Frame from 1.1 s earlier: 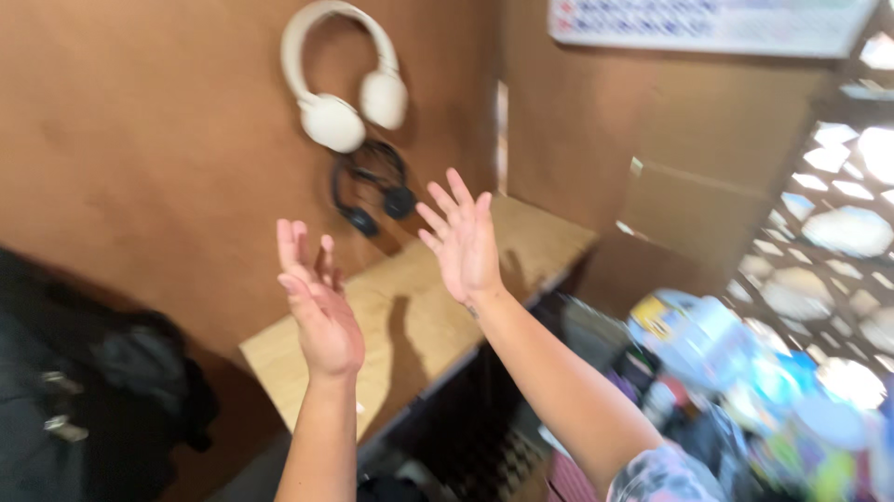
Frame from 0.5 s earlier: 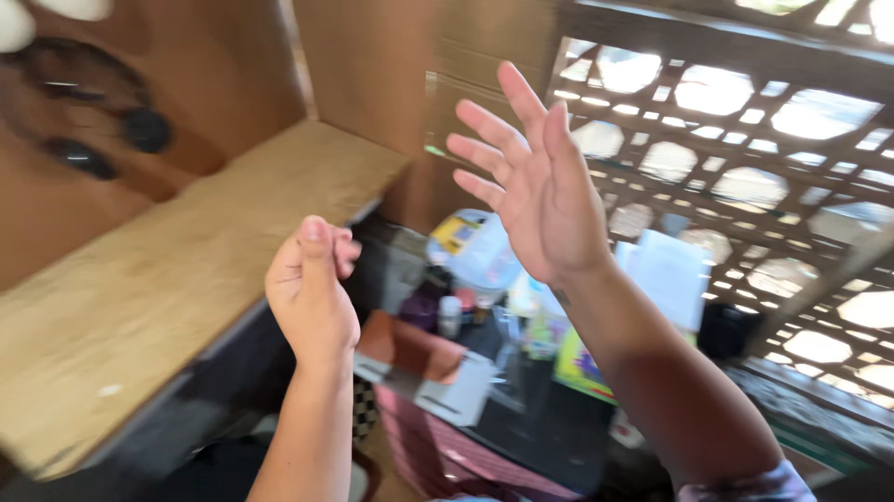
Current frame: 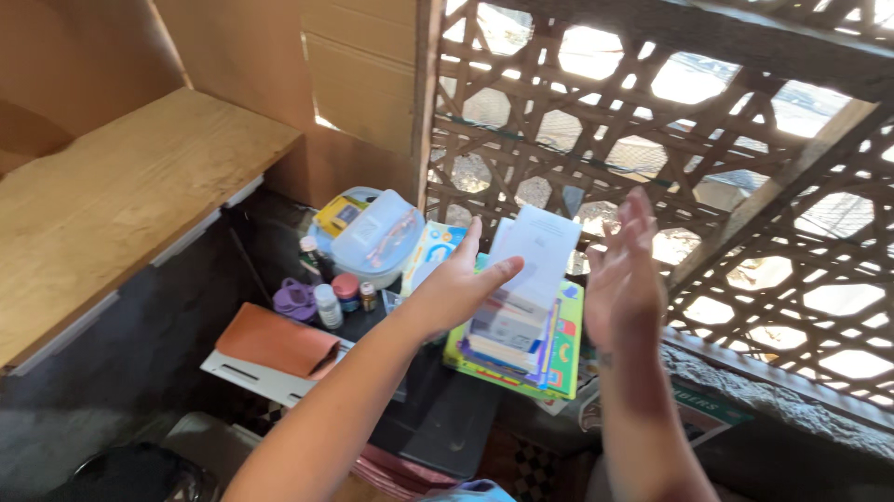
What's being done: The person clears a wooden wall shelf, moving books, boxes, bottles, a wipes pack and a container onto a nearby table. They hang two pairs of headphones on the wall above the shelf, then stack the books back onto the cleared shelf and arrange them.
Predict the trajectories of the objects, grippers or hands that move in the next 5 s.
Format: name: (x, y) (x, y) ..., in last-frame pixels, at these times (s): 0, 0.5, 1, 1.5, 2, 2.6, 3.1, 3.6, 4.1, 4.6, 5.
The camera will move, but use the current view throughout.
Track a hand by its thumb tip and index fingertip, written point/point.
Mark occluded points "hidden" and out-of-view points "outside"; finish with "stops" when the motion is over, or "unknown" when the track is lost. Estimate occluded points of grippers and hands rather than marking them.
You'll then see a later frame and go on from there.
stack of white and blue phone boxes: (527, 276) (534, 284) (481, 341) (455, 377) (417, 396) (429, 393) (431, 373) (523, 301) (514, 301) (516, 297) (509, 289)
stack of children's books topped with tree flashcards: (524, 351) (524, 351) (524, 351) (524, 351) (524, 351) (502, 324) (551, 326) (625, 311) (673, 320) (652, 327) (636, 352)
left hand: (515, 266)/(470, 221) (529, 287)/(485, 247) (471, 398)/(425, 296) (461, 438)/(394, 337) (437, 458)/(395, 368) (480, 436)/(370, 382) (479, 416)/(377, 396) (559, 350)/(477, 314) (530, 294)/(493, 260) (553, 321)/(553, 292) (559, 345)/(567, 311)
right hand: (628, 227)/(629, 198) (570, 265)/(556, 233) (497, 380)/(535, 286) (456, 431)/(491, 330) (587, 338)/(607, 315) (555, 330)/(532, 330) (607, 333)/(579, 328) (679, 327)/(651, 319) (735, 338)/(702, 327) (728, 342)/(691, 331) (719, 357)/(682, 351)

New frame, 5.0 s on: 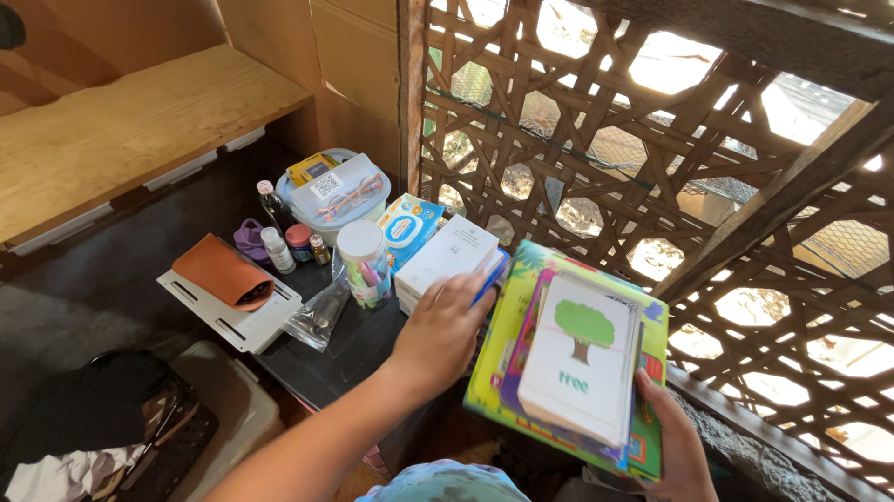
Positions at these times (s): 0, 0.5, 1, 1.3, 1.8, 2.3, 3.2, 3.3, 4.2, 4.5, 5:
stack of children's books topped with tree flashcards: (576, 361) (440, 420) (291, 447) (165, 402) outside outside outside outside outside outside outside
left hand: (466, 327)/(483, 294) (383, 403)/(432, 384) (243, 440)/(294, 412) (119, 411)/(180, 379) outside outside outside outside outside outside outside
right hand: (649, 380)/(616, 367) (543, 376)/(516, 384) (405, 368)/(382, 387) (311, 328)/(299, 334) (73, 209)/(60, 224) (33, 175)/(45, 174) (72, 131)/(71, 132) (86, 133)/(81, 138) (5, 147)/outside (0, 171)/outside outside

